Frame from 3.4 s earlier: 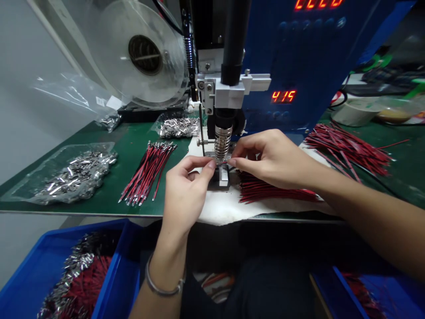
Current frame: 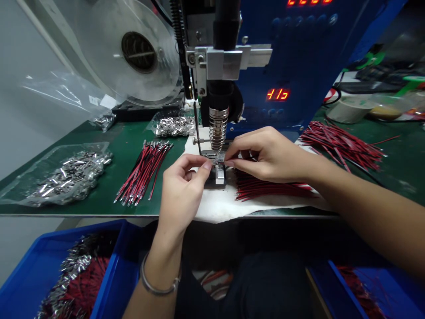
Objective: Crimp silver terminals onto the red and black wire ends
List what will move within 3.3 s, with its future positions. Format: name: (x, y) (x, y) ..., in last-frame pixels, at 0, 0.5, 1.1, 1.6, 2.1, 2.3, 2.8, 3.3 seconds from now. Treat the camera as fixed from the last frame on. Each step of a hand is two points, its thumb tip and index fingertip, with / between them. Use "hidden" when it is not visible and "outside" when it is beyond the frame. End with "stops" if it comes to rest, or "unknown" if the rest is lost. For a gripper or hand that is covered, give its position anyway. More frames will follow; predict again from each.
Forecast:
red and black wire pair: (226, 162) (226, 162) (226, 162) (226, 162) (226, 162) (226, 162) (226, 162) (251, 180)
silver terminal: (214, 163) (215, 163) (214, 163) (214, 163) (215, 163) (216, 163) (217, 161) (218, 185)
left hand: (213, 162)/(211, 165) (212, 162)/(209, 165) (212, 162)/(208, 166) (210, 160)/(207, 164) (198, 150)/(201, 169) (199, 150)/(200, 168) (195, 151)/(196, 169) (259, 196)/(258, 213)
right hand: (234, 163)/(227, 167) (234, 164)/(228, 169) (234, 164)/(227, 168) (235, 164)/(228, 168) (235, 164)/(229, 169) (235, 165)/(230, 171) (237, 163)/(233, 173) (237, 187)/(239, 195)

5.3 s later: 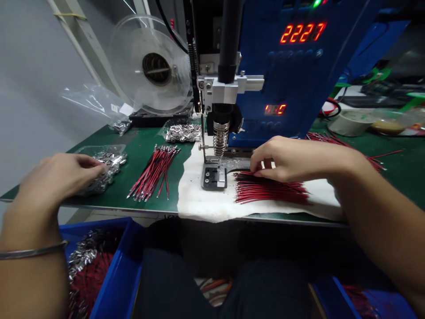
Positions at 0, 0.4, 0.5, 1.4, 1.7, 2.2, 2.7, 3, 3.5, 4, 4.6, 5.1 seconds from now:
red and black wire pair: (256, 172) (253, 171) (254, 171) (229, 165) stops
silver terminal: hidden (101, 155) (129, 151) (215, 164) stops
left hand: (113, 171)/(103, 170) (104, 158)/(96, 152) (128, 156)/(124, 150) (214, 162)/(212, 160) (216, 163)/(214, 162) stops
right hand: (261, 174)/(252, 178) (260, 172)/(249, 178) (259, 171)/(248, 177) (231, 167)/(231, 170) (231, 167)/(231, 170) (230, 166)/(229, 170) (233, 169)/(231, 173) (231, 167)/(230, 171) stops

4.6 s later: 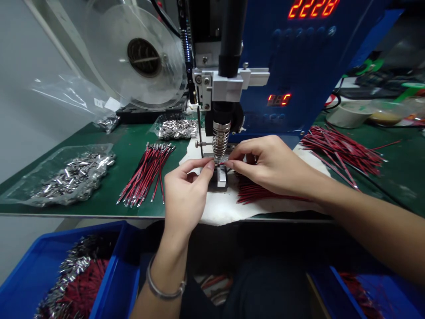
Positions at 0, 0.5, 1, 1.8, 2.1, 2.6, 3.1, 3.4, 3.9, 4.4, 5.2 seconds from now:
left hand: (216, 163)/(214, 160) (216, 164)/(213, 161) (216, 163)/(214, 160) (216, 162)/(213, 163) (216, 161)/(212, 163) (216, 163)/(213, 164) (217, 164)/(213, 167) (217, 165)/(213, 167) (215, 165)/(211, 169) stops

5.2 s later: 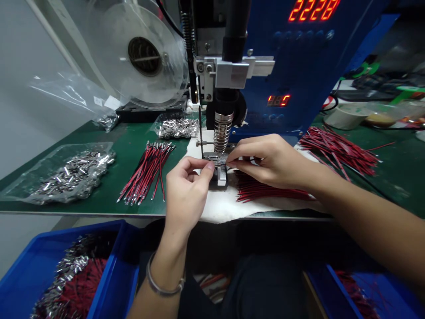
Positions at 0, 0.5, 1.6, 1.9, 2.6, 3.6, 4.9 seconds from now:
red and black wire pair: (228, 162) (228, 162) (228, 162) (228, 163) (228, 162) (252, 172) (233, 163)
silver terminal: (217, 165) (218, 165) (218, 165) (219, 165) (218, 164) (222, 177) (220, 163)
left hand: (215, 163)/(210, 168) (215, 163)/(211, 167) (205, 156)/(206, 168) (205, 156)/(206, 169) (206, 156)/(206, 168) (239, 194)/(246, 195) (201, 174)/(204, 189)
right hand: (233, 165)/(228, 169) (233, 164)/(229, 169) (233, 165)/(228, 168) (233, 165)/(229, 169) (234, 165)/(228, 169) (244, 178)/(238, 184) (232, 165)/(227, 167)

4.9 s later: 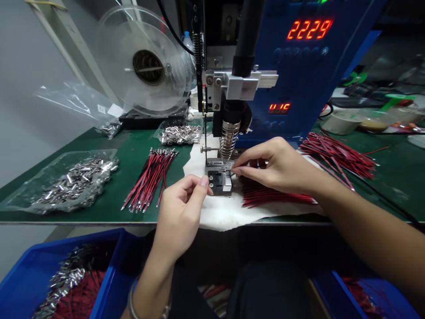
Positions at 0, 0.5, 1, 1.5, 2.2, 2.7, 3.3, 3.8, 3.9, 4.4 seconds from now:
red and black wire pair: (238, 168) (240, 187) (156, 173) hidden hidden hidden hidden hidden hidden hidden
red and black wire pair: hidden hidden (267, 173) (264, 175) (259, 174) (236, 170) stops
silver terminal: hidden hidden hidden hidden hidden hidden (213, 158) (210, 158) (210, 159) (220, 166)
left hand: (208, 179)/(210, 195) (266, 217)/(277, 213) (158, 176)/(149, 192) (136, 160)/(116, 175) (102, 175)/(90, 183) unknown
right hand: (237, 171)/(232, 173) (244, 192)/(235, 193) (274, 174)/(268, 174) (269, 178)/(264, 181) (258, 176)/(253, 179) (241, 170)/(234, 171) stops

